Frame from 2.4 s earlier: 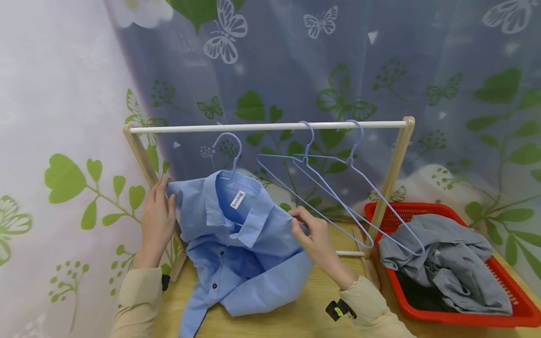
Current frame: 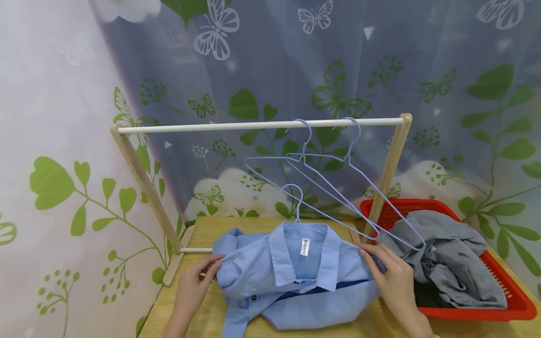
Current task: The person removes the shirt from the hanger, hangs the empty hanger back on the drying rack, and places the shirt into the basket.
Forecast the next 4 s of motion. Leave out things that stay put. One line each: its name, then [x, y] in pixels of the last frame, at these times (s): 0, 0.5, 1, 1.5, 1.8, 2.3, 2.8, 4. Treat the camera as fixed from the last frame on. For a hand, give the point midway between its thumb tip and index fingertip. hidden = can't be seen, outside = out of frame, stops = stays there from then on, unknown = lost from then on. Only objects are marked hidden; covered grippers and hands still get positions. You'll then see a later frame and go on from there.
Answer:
light blue wire hanger: [298, 242] [297, 246] [295, 246] [287, 247] [275, 249] [270, 251] [258, 252] [273, 257]
left hand: [226, 253] [228, 260] [228, 258] [240, 252] [251, 244] [255, 240] [243, 238] [261, 244]
right hand: [355, 246] [356, 250] [354, 249] [346, 249] [335, 251] [335, 254] [349, 247] [341, 245]

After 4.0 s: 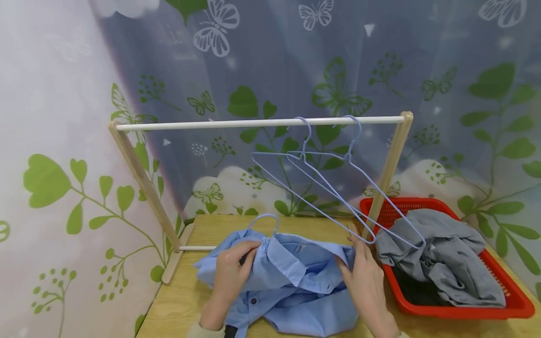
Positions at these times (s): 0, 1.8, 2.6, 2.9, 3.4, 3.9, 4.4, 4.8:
light blue wire hanger: [272, 255] [263, 254] [265, 254] [271, 260] [271, 262] [286, 257] [317, 259] [344, 252]
left hand: [261, 242] [248, 241] [252, 243] [260, 247] [260, 248] [256, 246] [247, 244] [230, 240]
right hand: [341, 243] [335, 254] [333, 259] [317, 263] [311, 263] [328, 256] [359, 251] [385, 250]

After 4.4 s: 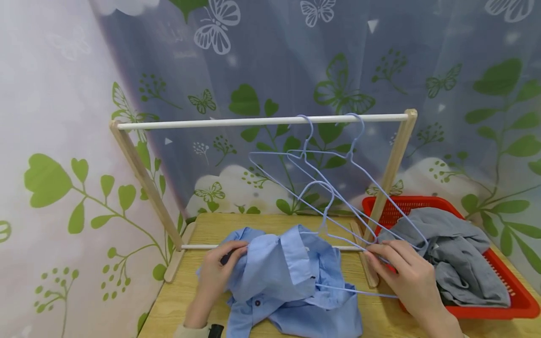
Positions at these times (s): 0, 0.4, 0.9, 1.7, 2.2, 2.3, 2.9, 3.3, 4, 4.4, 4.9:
light blue wire hanger: [320, 258] [346, 251] [360, 239] [284, 179] [268, 173] [269, 174] [262, 179] [268, 181] stops
left hand: [249, 244] [232, 239] [213, 239] [232, 244] [229, 245] [229, 245] [233, 246] [242, 249] [256, 259] [252, 266] [254, 272]
right hand: [362, 250] [388, 250] [405, 244] [323, 191] [296, 178] [296, 180] [297, 190] [289, 217] [289, 254] [298, 275] [306, 290]

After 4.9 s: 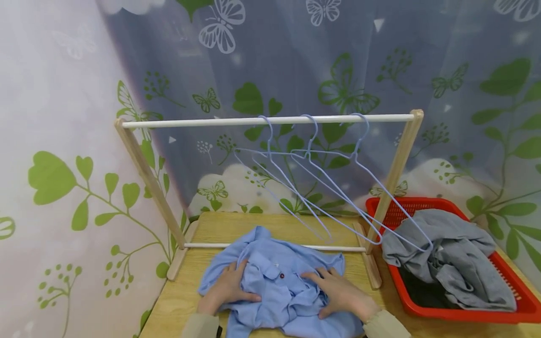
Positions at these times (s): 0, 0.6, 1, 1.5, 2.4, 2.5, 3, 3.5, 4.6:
light blue shirt: [279, 284] [291, 296] [300, 298] [297, 296] [304, 304] [304, 307] [328, 292] [388, 280] [440, 260]
left hand: [256, 271] [277, 284] [285, 290] [288, 282] [288, 298] [288, 297] [306, 274] [358, 264] [417, 261]
right hand: [308, 290] [308, 285] [299, 278] [307, 283] [308, 287] [310, 288] [338, 268] [401, 259] [462, 253]

